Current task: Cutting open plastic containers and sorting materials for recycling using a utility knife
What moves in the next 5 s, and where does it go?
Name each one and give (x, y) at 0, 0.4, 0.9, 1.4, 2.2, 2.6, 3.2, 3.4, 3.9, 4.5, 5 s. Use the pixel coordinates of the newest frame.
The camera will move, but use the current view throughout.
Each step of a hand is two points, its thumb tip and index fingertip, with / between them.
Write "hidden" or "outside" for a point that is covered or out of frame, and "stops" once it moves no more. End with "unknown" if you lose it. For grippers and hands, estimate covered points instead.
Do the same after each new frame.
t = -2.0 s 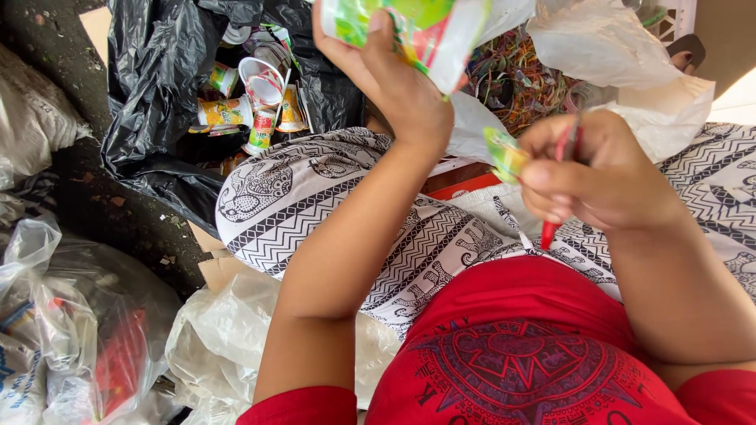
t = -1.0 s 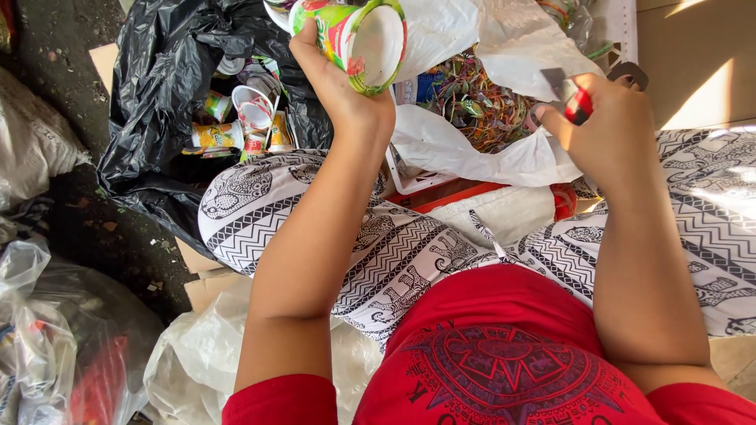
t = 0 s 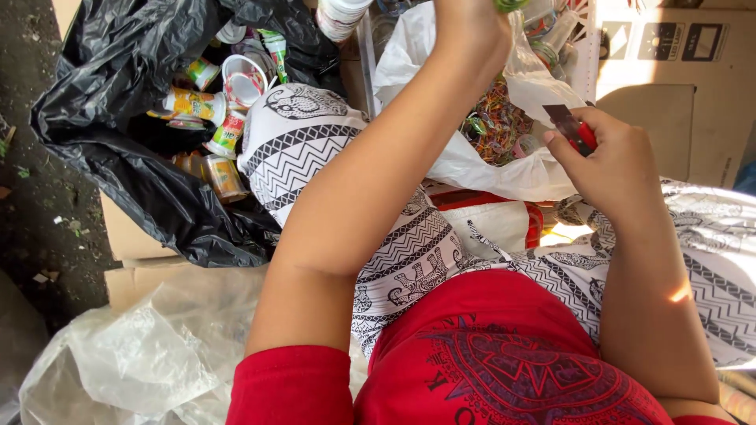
green printed plastic drink cup: (510, 5) (534, 3) (543, 15) (539, 86) (474, 93) (457, 136) (423, 198) (419, 190) stops
red utility knife: (579, 135) (561, 136) (556, 137) (581, 139) (529, 122) (532, 90) (492, 129) (500, 124) (521, 109) (516, 115) (492, 116)
white plastic bag: (484, 109) (484, 109) (484, 109) (505, 107) (507, 95) (506, 100) (512, 114) stops
bunch of colorful plastic trimmings: (496, 124) (496, 124) (496, 124) (496, 124) (496, 124) (496, 124) (477, 127) (479, 127) (483, 116) (480, 117) (476, 126)
left hand: outside (425, 57)/(446, 72) (516, 11)/(536, 41) (541, 43)/(551, 78) (476, 113)/(477, 47) (455, 150)/(455, 99) (433, 184)/(425, 166) (427, 175)/(421, 156) (434, 166)/(425, 134) stops
right hand: (550, 138)/(563, 124) (537, 146)/(544, 134) (528, 146)/(541, 127) (559, 120)/(606, 63) (521, 134)/(522, 107) (519, 104)/(553, 47) (487, 159)/(499, 98) (475, 170)/(489, 106) (498, 121)/(513, 93) (504, 136)/(508, 127) (477, 147)/(500, 87)

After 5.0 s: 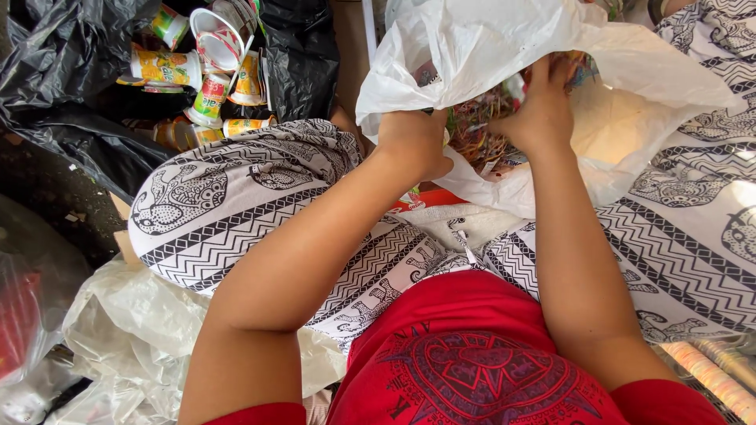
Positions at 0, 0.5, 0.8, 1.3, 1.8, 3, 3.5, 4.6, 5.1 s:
green printed plastic drink cup: (416, 187) (414, 187) (413, 185) (429, 157) (478, 106) (445, 151) (449, 174) (440, 163) (447, 153)
red utility knife: (517, 92) (494, 105) (544, 92) (557, 119) (505, 157) (531, 102) (526, 118) (559, 99) (613, 94)
white plastic bag: (537, 92) (525, 91) (530, 97) (536, 100) (520, 111) (510, 106) (517, 109) stops
bunch of colorful plastic trimmings: (490, 118) (500, 101) (497, 110) (497, 119) (522, 96) (493, 116) (495, 118) (532, 114) (532, 114)
left hand: (438, 157)/(430, 115) (440, 160)/(433, 100) (438, 157)/(434, 95) (451, 157)/(440, 101) (486, 121)/(504, 17) (449, 172)/(447, 104) (449, 190)/(465, 140) (444, 183)/(443, 121) (453, 175)/(458, 97)
right hand: (493, 131)/(533, 52) (489, 139)/(513, 79) (519, 107)/(548, 62) (514, 146)/(537, 88) (516, 186)/(500, 146) (519, 122)/(527, 103) (519, 135)/(526, 89) (546, 105)/(555, 80) (589, 90)/(615, 56)

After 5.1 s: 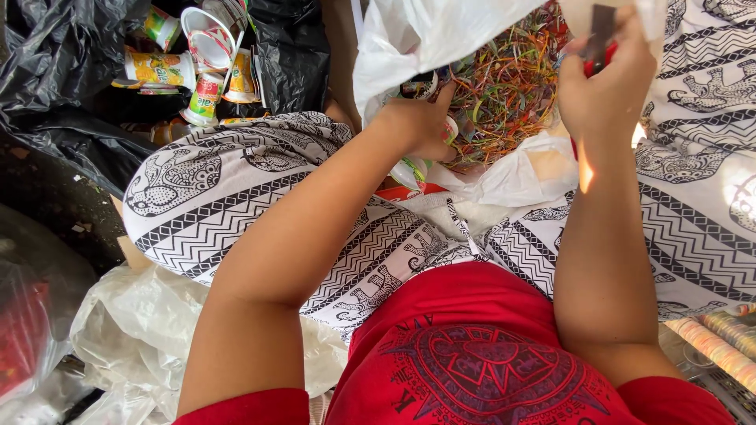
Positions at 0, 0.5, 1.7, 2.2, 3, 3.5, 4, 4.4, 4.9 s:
green printed plastic drink cup: (439, 137) (438, 128) (439, 83) (440, 82) (439, 81) (480, 82) (463, 93) (476, 83) (464, 72)
red utility knife: (597, 59) (521, 127) (495, 136) (478, 147) (480, 146) (530, 130) (528, 124) (518, 136) (501, 138)
white plastic bag: (502, 85) (503, 90) (523, 93) stops
left hand: (446, 157)/(447, 81) (442, 150)/(442, 80) (425, 49)/(447, 54) (423, 49)/(441, 39) (426, 48)/(442, 34) (457, 61)/(482, 68) (474, 71)/(483, 82) (452, 59)/(488, 71) (456, 44)/(472, 52)
right hand: (573, 58)/(595, 20) (513, 140)/(514, 136) (492, 106)/(500, 94) (468, 119)/(478, 103) (468, 120)/(481, 115) (509, 111)/(517, 99) (491, 116)/(509, 88) (497, 108)/(505, 103) (488, 110)/(489, 94)

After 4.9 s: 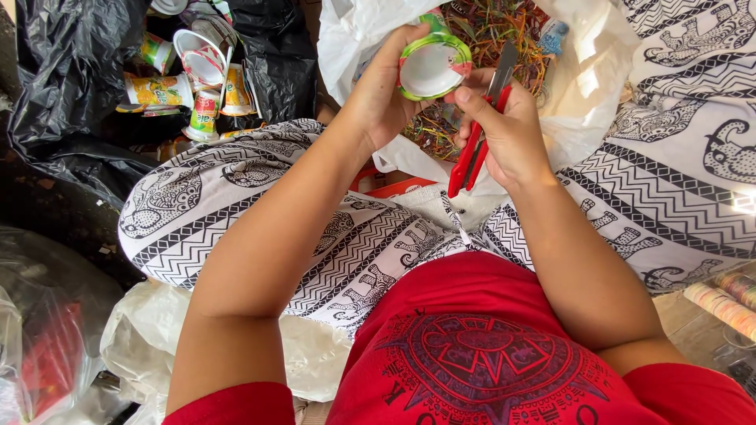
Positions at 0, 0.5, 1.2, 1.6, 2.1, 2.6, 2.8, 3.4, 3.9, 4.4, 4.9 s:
green printed plastic drink cup: (433, 59) (429, 55) (429, 55) (429, 55) (433, 62) (443, 74) (435, 73) (455, 55) (460, 64) (446, 86) (426, 118)
red utility knife: (482, 123) (478, 128) (476, 132) (477, 126) (487, 116) (493, 114) (496, 111) (499, 111) (495, 114) (499, 103) (557, 71)
pink and green lid scrap: hidden hidden hidden hidden hidden hidden hidden (491, 80) (493, 81) (473, 88) (526, 51)
left hand: (418, 32)/(442, 38) (410, 27)/(434, 29) (410, 28)/(437, 31) (411, 27)/(432, 29) (418, 32)/(441, 40) (447, 51)/(433, 59) (439, 44)/(429, 59) (449, 49)/(427, 43) (450, 123)/(460, 10) (432, 118)/(453, 46) (408, 131)/(435, 86)
right hand: (463, 96)/(466, 79) (463, 114)/(469, 105) (458, 108)/(452, 91) (465, 114)/(463, 110) (462, 107)/(467, 87) (456, 105)/(486, 73) (469, 90)/(478, 79) (483, 88)/(490, 85) (490, 91)/(490, 90) (473, 100)/(477, 97) (528, 60)/(530, 59)

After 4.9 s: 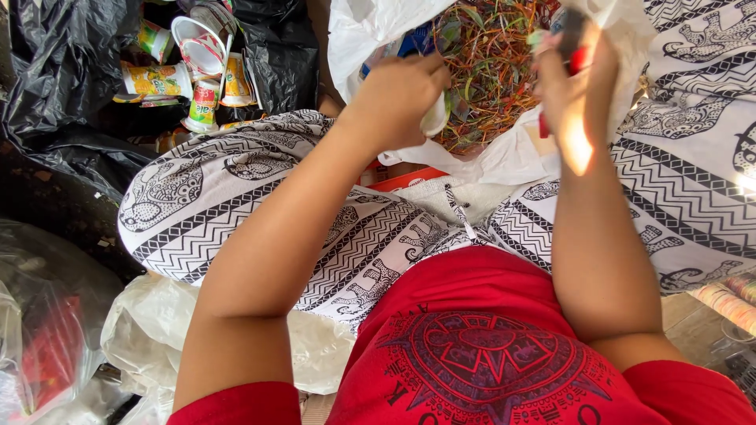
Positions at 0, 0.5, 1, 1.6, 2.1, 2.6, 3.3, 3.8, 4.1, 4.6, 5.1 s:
green printed plastic drink cup: (432, 111) (438, 106) (441, 108) (452, 101) (453, 95) (430, 63) (462, 104) (477, 114) (478, 109) (493, 94) (450, 114)
red utility knife: (569, 61) (543, 76) (525, 92) (510, 104) (516, 106) (518, 116) (530, 121) (522, 128) (551, 132) (546, 126) (514, 135)
white plastic bag: (487, 68) (487, 68) (487, 68) (487, 68) (487, 68) (483, 77) (460, 72) stops
pink and green lid scrap: (537, 40) (507, 60) (491, 26) stops
left hand: (413, 124)/(442, 77) (417, 119)/(443, 65) (418, 130)/(453, 62) (443, 127)/(468, 26) (446, 130)/(451, 27) (428, 94)/(419, 14) (438, 146)/(485, 74) (456, 123)/(491, 79) (438, 105)/(498, 70) (463, 111)/(481, 68) (438, 149)/(465, 78)
right hand: (539, 50)/(542, 49) (517, 69)/(514, 72) (495, 80)/(496, 75) (480, 98)/(476, 89) (494, 85)/(488, 78) (500, 121)/(505, 123) (486, 118)/(503, 91) (492, 111)/(513, 119) (527, 104)/(525, 96) (519, 94)/(537, 85) (487, 120)/(489, 103)

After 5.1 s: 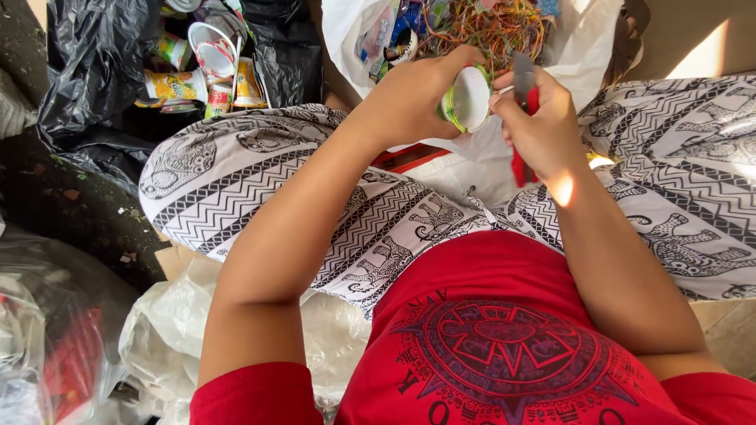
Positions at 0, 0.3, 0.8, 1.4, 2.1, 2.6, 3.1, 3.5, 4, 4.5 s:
green printed plastic drink cup: (462, 98) (452, 87) (445, 63) (435, 67) (438, 78) (437, 81) (436, 81) (429, 85) (432, 100) (429, 96)
red utility knife: (523, 116) (538, 92) (514, 96) (529, 91) (537, 89) (526, 93) (528, 90) (531, 91) (518, 94) (520, 100)
left hand: (451, 133)/(475, 63) (442, 122)/(465, 50) (440, 107)/(453, 41) (423, 110)/(454, 39) (422, 123)/(453, 41) (423, 122)/(453, 49) (422, 122)/(450, 42) (416, 128)/(442, 64) (421, 139)/(441, 88) (414, 136)/(439, 85)
right hand: (497, 102)/(498, 87) (547, 64)/(520, 57) (477, 97)/(484, 78) (476, 97)/(489, 74) (486, 100)/(495, 75) (476, 105)/(483, 82) (477, 101)/(485, 77) (477, 102)/(484, 80) (467, 110)/(474, 87) (475, 121)/(480, 95)

